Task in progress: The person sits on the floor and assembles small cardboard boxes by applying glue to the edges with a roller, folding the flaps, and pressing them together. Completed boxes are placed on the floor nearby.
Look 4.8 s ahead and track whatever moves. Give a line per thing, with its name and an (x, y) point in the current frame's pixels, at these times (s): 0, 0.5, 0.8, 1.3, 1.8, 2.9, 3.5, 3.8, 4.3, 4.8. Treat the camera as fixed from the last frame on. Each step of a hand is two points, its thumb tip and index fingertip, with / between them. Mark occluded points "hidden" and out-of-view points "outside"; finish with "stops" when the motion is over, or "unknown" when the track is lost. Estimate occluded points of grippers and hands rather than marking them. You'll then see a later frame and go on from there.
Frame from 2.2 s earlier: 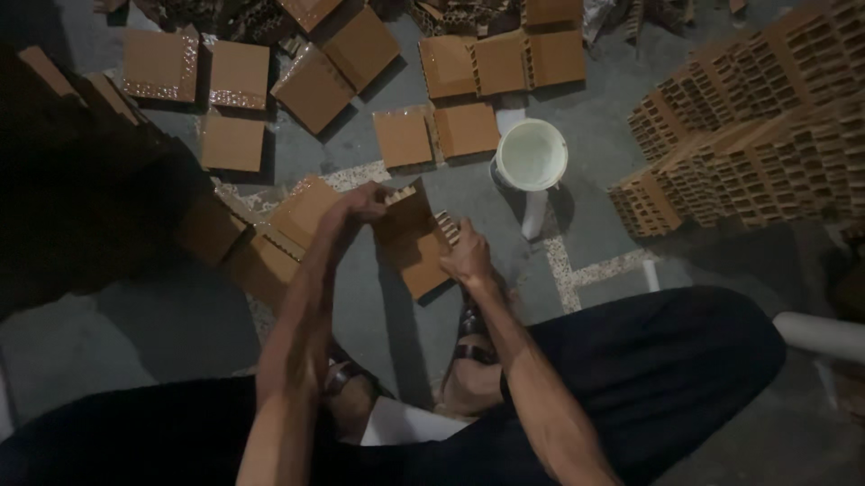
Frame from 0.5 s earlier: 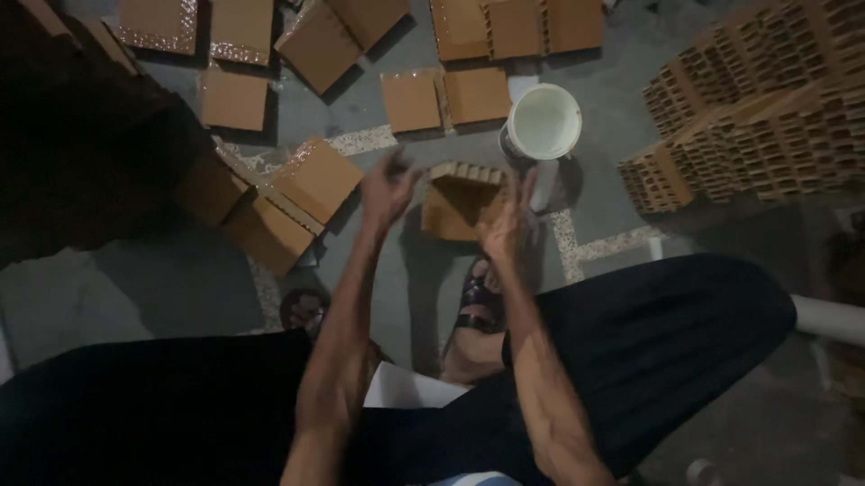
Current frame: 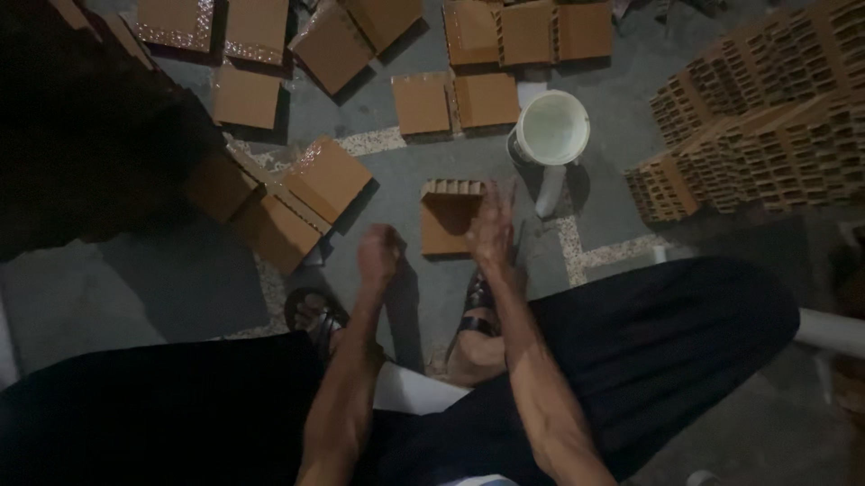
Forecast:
left hand: (389, 236)/(389, 229) (426, 190)/(427, 183) (430, 191)/(431, 187) (434, 191)/(432, 190) (446, 198)/(442, 192) (439, 194)/(439, 184) (420, 176)/(423, 197) (444, 195)/(453, 191) (447, 195)/(457, 186) (370, 198)/(387, 190)
right hand: (477, 214)/(487, 176) (463, 223)/(459, 182) (464, 214)/(456, 184) (462, 217)/(461, 191) (452, 207)/(463, 191) (464, 206)/(467, 201) (462, 208)/(466, 203) (460, 206)/(470, 192) (481, 199)/(478, 180) (486, 209)/(493, 174)

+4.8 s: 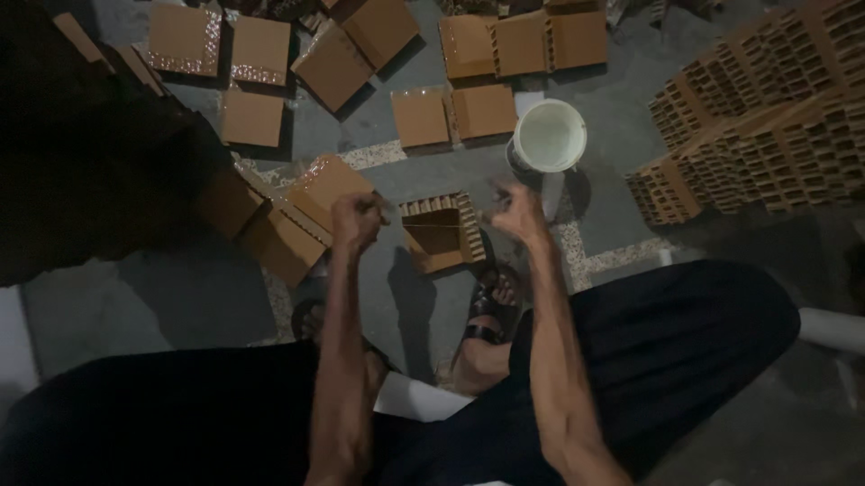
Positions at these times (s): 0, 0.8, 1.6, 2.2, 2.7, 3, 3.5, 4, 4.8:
three-panel honeycomb cardboard corner box: (442, 232) (439, 226) (453, 228) (456, 223) (424, 201) (442, 175) (440, 219) (451, 237) (447, 245)
yellow rubber band: (438, 225) (439, 228) hidden hidden hidden hidden (454, 234) (470, 255) (472, 267)
left hand: (369, 207)/(386, 198) (405, 212)/(377, 198) (463, 207)/(426, 162) (457, 210)/(429, 165) (466, 231)/(447, 205) (423, 201)/(419, 200) (390, 191)/(401, 176) (426, 206)/(427, 203) (427, 217)/(417, 194)
right hand: (484, 214)/(489, 179) (466, 231)/(464, 203) (475, 252)/(475, 251) (462, 249)/(477, 241) (477, 226)/(469, 213) (426, 230)/(436, 200) (628, 227)/(595, 132) (672, 271)/(627, 136) (636, 302)/(600, 142)

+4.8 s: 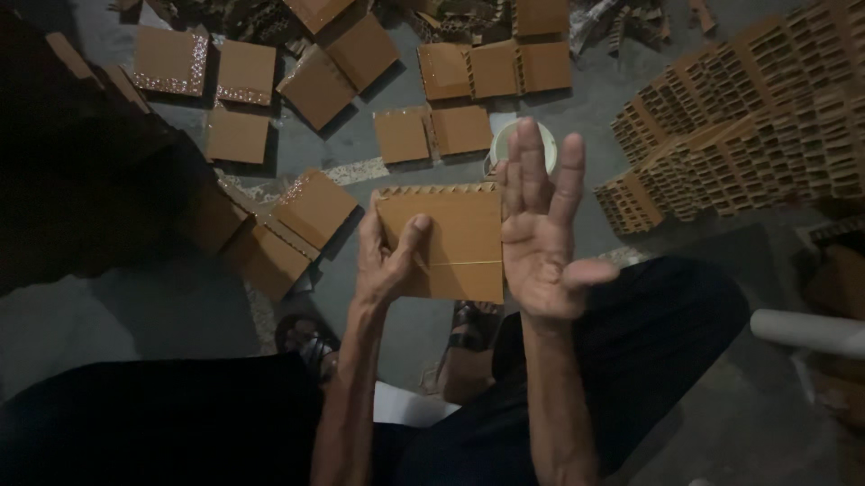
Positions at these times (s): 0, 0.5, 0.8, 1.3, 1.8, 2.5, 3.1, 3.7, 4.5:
three-panel honeycomb cardboard corner box: (442, 243) (439, 236) (437, 202) (429, 211) (389, 201) (364, 198) (394, 210) (382, 209) (395, 212)
yellow rubber band: (465, 263) (463, 257) (463, 226) (451, 234) (417, 243) (395, 246) (411, 252) (392, 249) (406, 250)
left hand: (423, 217)/(412, 197) (417, 209)/(405, 181) (408, 169)/(394, 138) (398, 176)/(383, 140) (349, 171)/(338, 138) (317, 171)/(304, 136) (347, 185)/(351, 168) (328, 180)/(332, 163) (342, 181)/(342, 164)
right hand: (614, 271)/(576, 138) (612, 270)/(563, 135) (681, 243)/(663, 49) (772, 167)/outside (655, 239)/(619, 46) (584, 245)/(554, 65) (584, 166)/(582, 57) (663, 291)/(641, 179) (621, 271)/(564, 187)

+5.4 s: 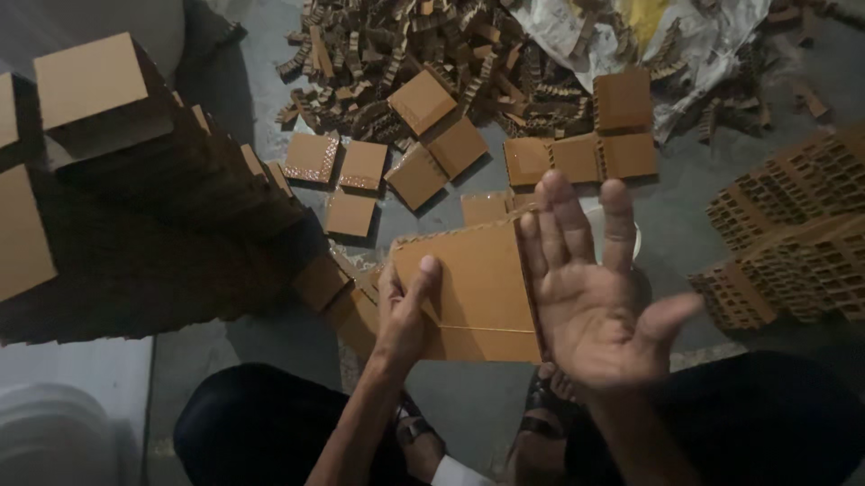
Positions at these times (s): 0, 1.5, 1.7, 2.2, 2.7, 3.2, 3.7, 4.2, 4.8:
three-panel honeycomb cardboard corner box: (468, 290) (470, 313) (477, 312) (465, 293) (494, 322) (503, 295) (505, 325) (501, 315) (496, 309)
yellow rubber band: (484, 329) (487, 351) (485, 346) (481, 335) (509, 357) (490, 334) (519, 333) (516, 328) (514, 326)
left hand: (428, 264)/(424, 241) (453, 288)/(438, 257) (455, 287)/(449, 259) (441, 272)/(427, 244) (471, 286)/(462, 263) (455, 270)/(471, 257) (481, 290)/(482, 263) (475, 287)/(476, 263) (474, 282)/(475, 262)
right hand: (703, 303)/(615, 182) (681, 315)/(646, 177) (689, 307)/(651, 168) (663, 291)/(633, 165) (674, 264)/(658, 155) (781, 223)/(710, 124) (777, 260)/(724, 150) (665, 266)/(640, 165) (663, 241)/(631, 152)

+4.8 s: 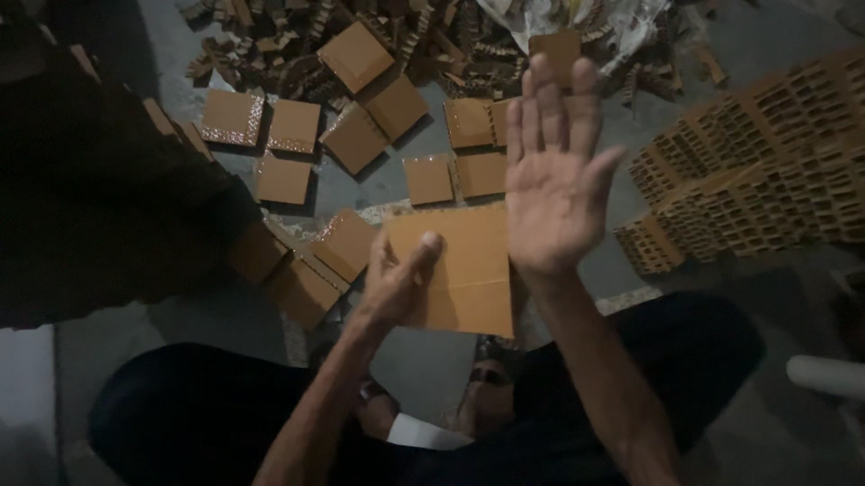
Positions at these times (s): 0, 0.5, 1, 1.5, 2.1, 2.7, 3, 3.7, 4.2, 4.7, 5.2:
three-panel honeycomb cardboard corner box: (453, 269) (443, 262) (443, 263) (456, 264) (458, 243) (465, 247) (457, 245) (465, 266) (462, 269) (456, 252) (469, 275)
yellow rubber band: (470, 283) (462, 283) (460, 295) (473, 281) (449, 257) (458, 269) (443, 272) (442, 297) (439, 302) (439, 281) (445, 282)
left hand: (432, 242)/(431, 225) (422, 234)/(425, 221) (423, 236)/(421, 223) (434, 238)/(428, 222) (401, 223)/(417, 217) (400, 226)/(406, 216) (397, 227)/(406, 214) (393, 241)/(405, 219) (393, 244)/(412, 227) (389, 231)/(402, 215) (425, 247)/(435, 233)
right hand: (608, 182)/(580, 101) (664, 197)/(603, 107) (589, 235)/(565, 156) (602, 182)/(592, 107) (527, 324)/(506, 259) (536, 319)/(529, 272) (551, 283)/(560, 239) (547, 288)/(506, 251) (542, 295)/(501, 256) (483, 366)/(540, 283) (473, 349)/(506, 225)

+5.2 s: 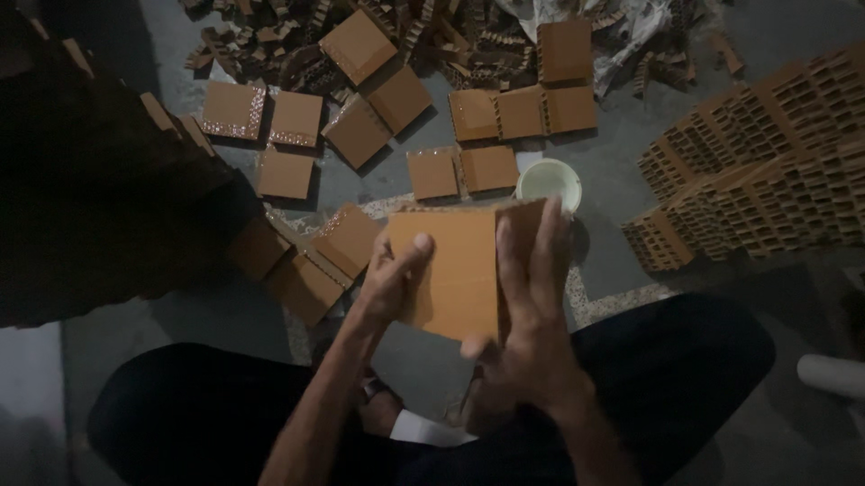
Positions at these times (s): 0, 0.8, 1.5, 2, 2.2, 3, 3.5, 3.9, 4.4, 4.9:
three-panel honeycomb cardboard corner box: (468, 270) (455, 247) (449, 231) (449, 235) (447, 227) (491, 242) hidden hidden hidden hidden
yellow rubber band: (443, 278) (455, 281) (454, 267) (450, 273) (450, 250) hidden hidden hidden hidden hidden
taped three-panel cardboard blank: (478, 155) (478, 155) (478, 155) (478, 155) (478, 155) (478, 155) (478, 155) (477, 142) (433, 151) (417, 202)
taped three-panel cardboard blank: (557, 90) (557, 90) (557, 90) (557, 90) (557, 90) (557, 90) (557, 90) (557, 90) (526, 128) (507, 142)
left hand: (422, 243)/(432, 228) (409, 225)/(418, 213) (400, 221)/(407, 209) (393, 224)/(401, 211) (390, 214)/(404, 207) (421, 231)/(442, 254) (438, 239)/(447, 250) (443, 258)/(450, 272) (426, 256)/(415, 257) (434, 240)/(420, 228)
right hand: (470, 350)/(504, 221) (487, 387)/(549, 273) (498, 381)/(557, 274) (536, 315)/(562, 244) (535, 295)/(581, 238) (535, 245)/(542, 249) (574, 201)/(581, 177) (487, 187)/(480, 149) (442, 198)/(463, 138) (424, 250)/(462, 199)

